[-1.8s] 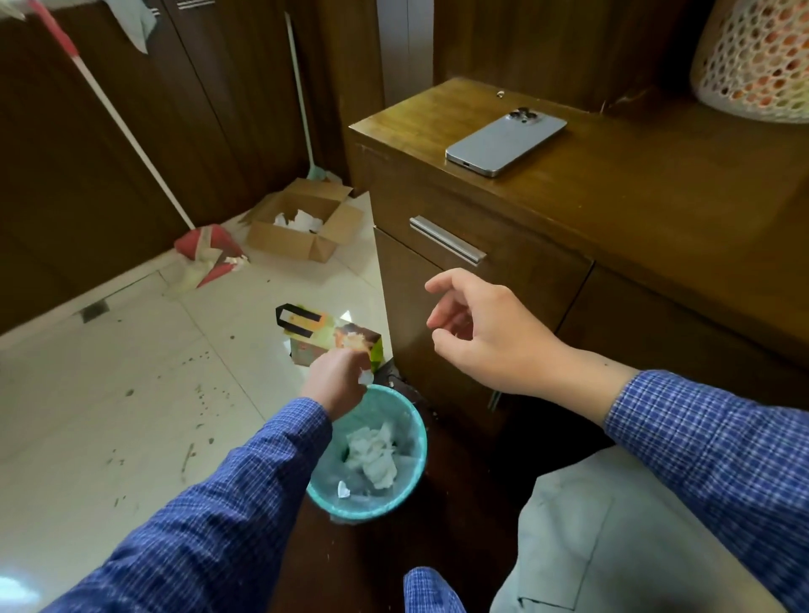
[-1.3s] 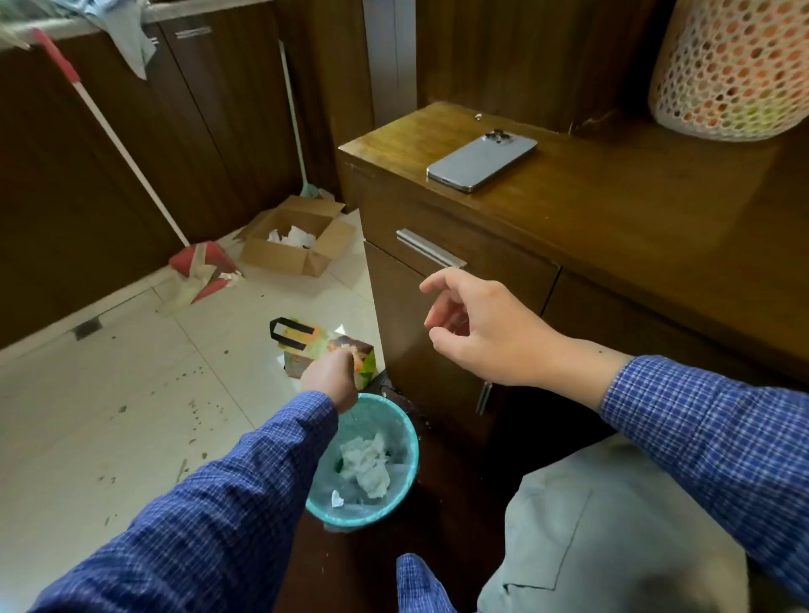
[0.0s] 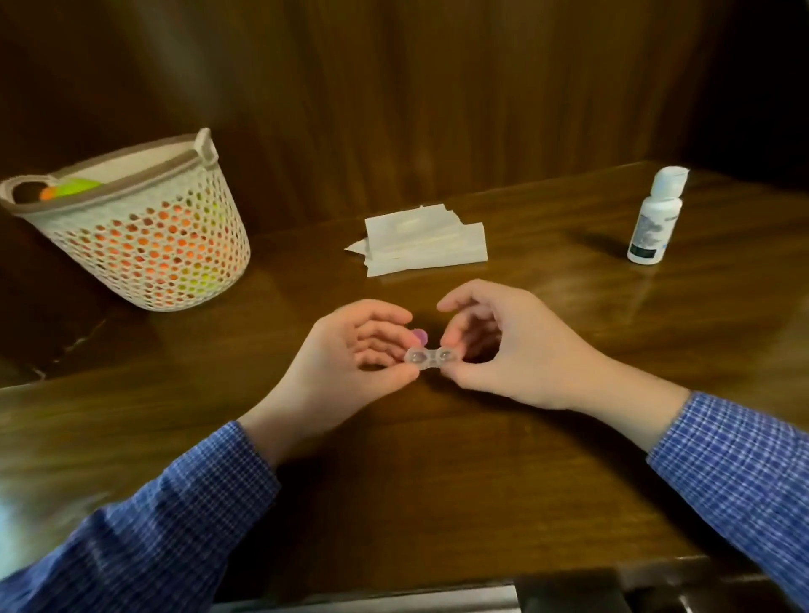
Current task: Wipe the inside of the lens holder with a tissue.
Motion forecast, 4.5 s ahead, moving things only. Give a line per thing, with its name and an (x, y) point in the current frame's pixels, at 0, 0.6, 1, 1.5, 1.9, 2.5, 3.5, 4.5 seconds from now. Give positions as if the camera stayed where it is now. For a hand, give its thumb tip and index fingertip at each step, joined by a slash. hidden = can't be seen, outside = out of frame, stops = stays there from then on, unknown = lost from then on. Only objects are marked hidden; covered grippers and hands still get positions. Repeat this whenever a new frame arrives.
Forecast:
clear double-well lens holder: (430, 358) (394, 392) (373, 382) (373, 382) (373, 382) (373, 382) (367, 387) (360, 331)
small folded white tissue: (412, 226) (412, 226) (406, 213) (399, 195) (385, 322) (385, 332) (391, 371) (391, 319)
left hand: (413, 371)/(412, 320) (390, 401)/(394, 339) (373, 401)/(378, 342) (370, 396)/(373, 338) (367, 337)/(368, 300) (369, 327)/(380, 327) (373, 398)/(384, 373) (358, 354)/(377, 339)
right hand: (439, 369)/(432, 309) (406, 365)/(398, 326) (420, 204)/(408, 192) (411, 184)/(408, 186) (379, 329)/(372, 329) (390, 338)/(379, 333) (381, 390)/(380, 389) (368, 342)/(357, 341)

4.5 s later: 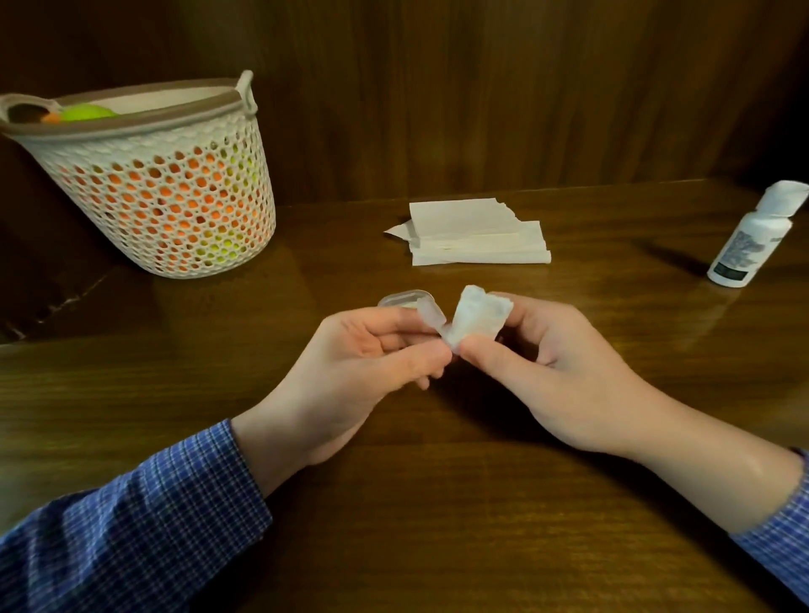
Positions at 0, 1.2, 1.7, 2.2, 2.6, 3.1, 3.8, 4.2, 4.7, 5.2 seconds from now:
clear double-well lens holder: (441, 326) (442, 390) (445, 353) (434, 324) (447, 360) (448, 376) (440, 345) (438, 345) (439, 357) (438, 339)
small folded white tissue: (479, 316) (480, 424) (477, 354) (512, 291) (490, 385) (491, 407) (504, 325) (480, 332) (476, 373) (499, 305)
left hand: (441, 354)/(455, 337) (449, 391)/(457, 429) (445, 366)/(461, 378) (431, 323)/(462, 352) (457, 358)/(470, 390) (457, 375)/(467, 412) (446, 356)/(468, 378) (443, 352)/(472, 361) (442, 369)/(465, 357) (443, 345)/(468, 360)
right hand: (460, 341)/(435, 337) (459, 416)/(442, 425) (464, 374)/(457, 393) (488, 323)/(479, 333) (470, 374)/(448, 358) (471, 403)/(442, 404) (485, 365)/(496, 379) (478, 354)/(466, 354) (452, 381)/(436, 390) (484, 331)/(474, 344)

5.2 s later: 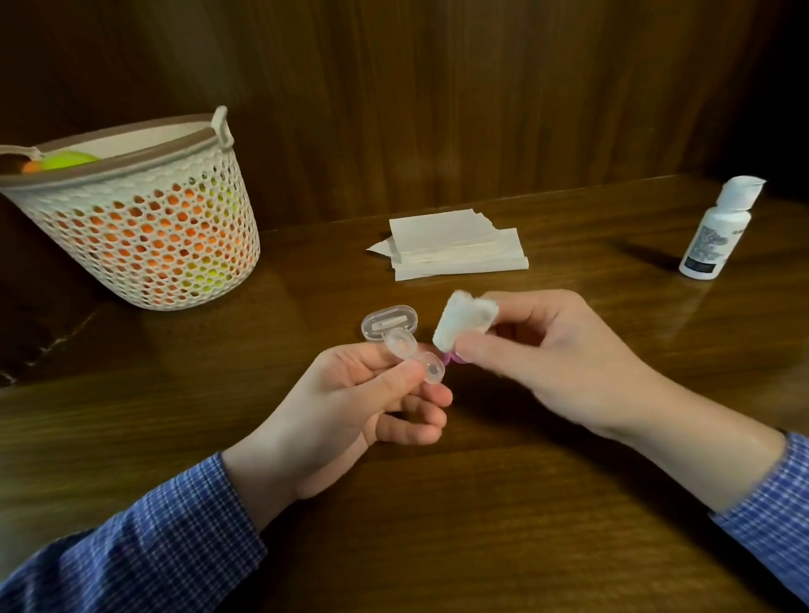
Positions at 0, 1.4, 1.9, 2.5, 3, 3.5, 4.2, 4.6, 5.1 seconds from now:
clear double-well lens holder: (415, 355) (427, 383) (432, 395) (424, 358) (431, 368) (436, 388) (424, 358) (433, 372) (419, 353)
small folded white tissue: (464, 321) (463, 408) (469, 418) (475, 336) (464, 342) (463, 344) (462, 383) (454, 411) (479, 317)
left hand: (420, 361)/(447, 373) (432, 378)/(453, 409) (443, 397)/(458, 428) (430, 373)/(452, 359) (451, 388)/(447, 336) (439, 380)/(466, 397) (424, 374)/(459, 365) (426, 383)/(457, 378) (426, 366)/(447, 373)
right hand: (459, 344)/(450, 357) (456, 387)/(425, 385) (456, 414)/(425, 429) (469, 360)/(442, 351) (451, 373)/(444, 371) (457, 373)/(450, 377) (447, 381)/(430, 365) (437, 414)/(421, 410) (470, 346)/(473, 361)

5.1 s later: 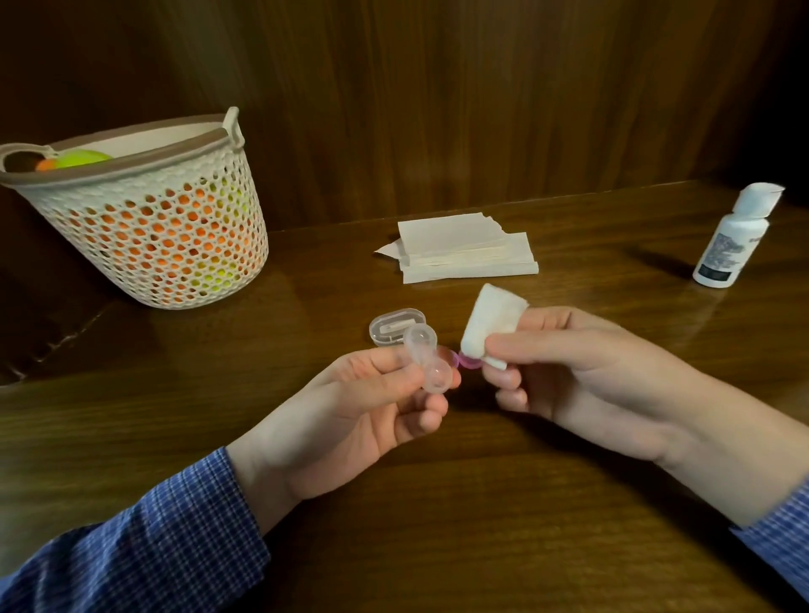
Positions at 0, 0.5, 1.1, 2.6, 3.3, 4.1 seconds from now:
clear double-well lens holder: (429, 358) (431, 363) (430, 360) (445, 360) (439, 391) (443, 376)
small folded white tissue: (492, 322) (474, 352) (470, 379) (475, 363) (470, 375) (475, 382)
left hand: (436, 371)/(457, 378) (429, 374)/(454, 380) (428, 372)/(457, 373) (441, 382)/(448, 344) (436, 371)/(467, 374) (442, 385)/(447, 344)
right hand: (481, 352)/(485, 368) (476, 366)/(468, 360) (452, 394)/(438, 379) (449, 370)/(432, 386) (447, 383)/(431, 384) (456, 373)/(433, 374)

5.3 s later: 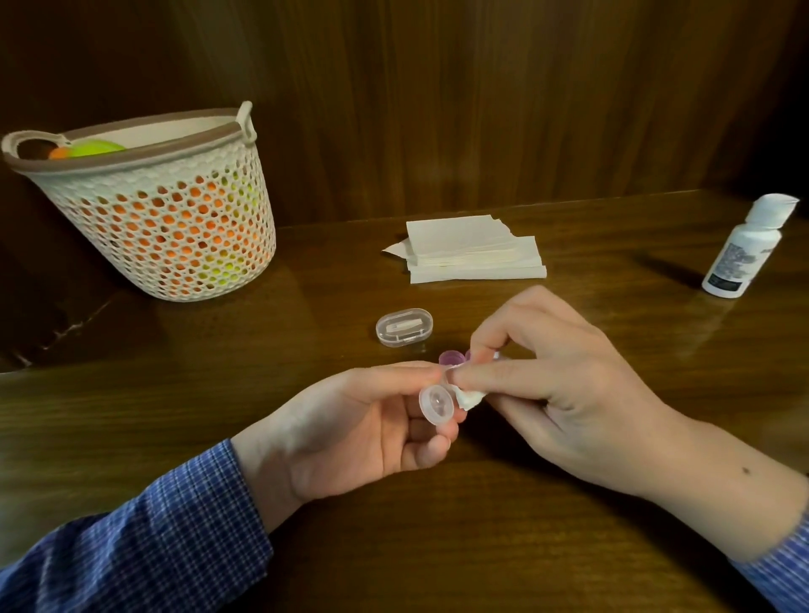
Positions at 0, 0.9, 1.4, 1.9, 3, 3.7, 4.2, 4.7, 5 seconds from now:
clear double-well lens holder: (444, 393) (451, 383) (448, 375) (441, 368) (441, 363) (436, 355) (446, 368) (450, 372) (443, 369)
small folded white tissue: (469, 394) (486, 392) (500, 366) (479, 387) (483, 355) (488, 344) (477, 387) (483, 383) (501, 327)
left hand: (462, 381)/(483, 386) (433, 378)/(468, 402) (449, 395)/(477, 389) (443, 385)/(466, 378) (442, 388)/(457, 362) (442, 374)/(460, 366) (448, 374)/(481, 393) (452, 383)/(485, 399) (452, 377)/(480, 385)
right hand: (479, 381)/(451, 378) (458, 414)/(463, 415) (470, 387)/(472, 404) (470, 388)/(442, 384) (466, 351)/(449, 371) (476, 336)/(460, 358) (458, 396)/(435, 395) (455, 403)/(449, 412) (486, 342)/(469, 337)

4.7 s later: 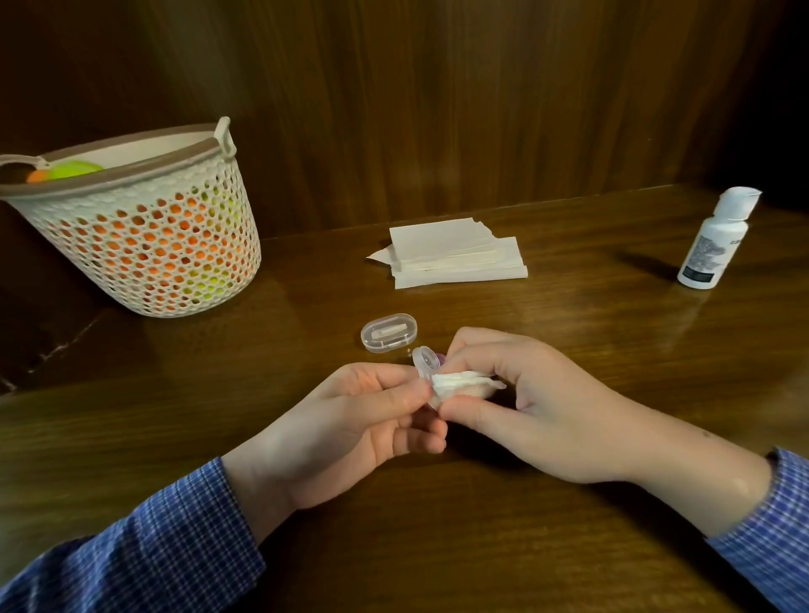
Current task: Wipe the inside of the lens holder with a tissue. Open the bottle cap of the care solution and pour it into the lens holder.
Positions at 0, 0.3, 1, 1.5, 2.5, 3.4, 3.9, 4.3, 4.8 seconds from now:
clear double-well lens holder: (431, 375) (425, 372) (432, 391) (433, 382) (440, 418) (465, 413) stops
small folded white tissue: (464, 384) (478, 329) (458, 377) (472, 371) (487, 391) (439, 224) (444, 244) stops
left hand: (432, 386)/(466, 399) (431, 379)/(461, 386) (431, 384)/(461, 406) (436, 398)/(440, 358) (430, 427)/(450, 404) (442, 422)/(450, 360) (437, 418)/(445, 363) (494, 429)/(498, 363) (490, 422)/(497, 364)
right hand: (436, 405)/(430, 415) (463, 344)/(446, 339) (443, 384)/(423, 383) (442, 385)/(448, 393) (468, 416)/(486, 436) (436, 220)/(443, 212) (462, 223)/(463, 213) (682, 285)/(706, 279) (679, 261)/(743, 230)

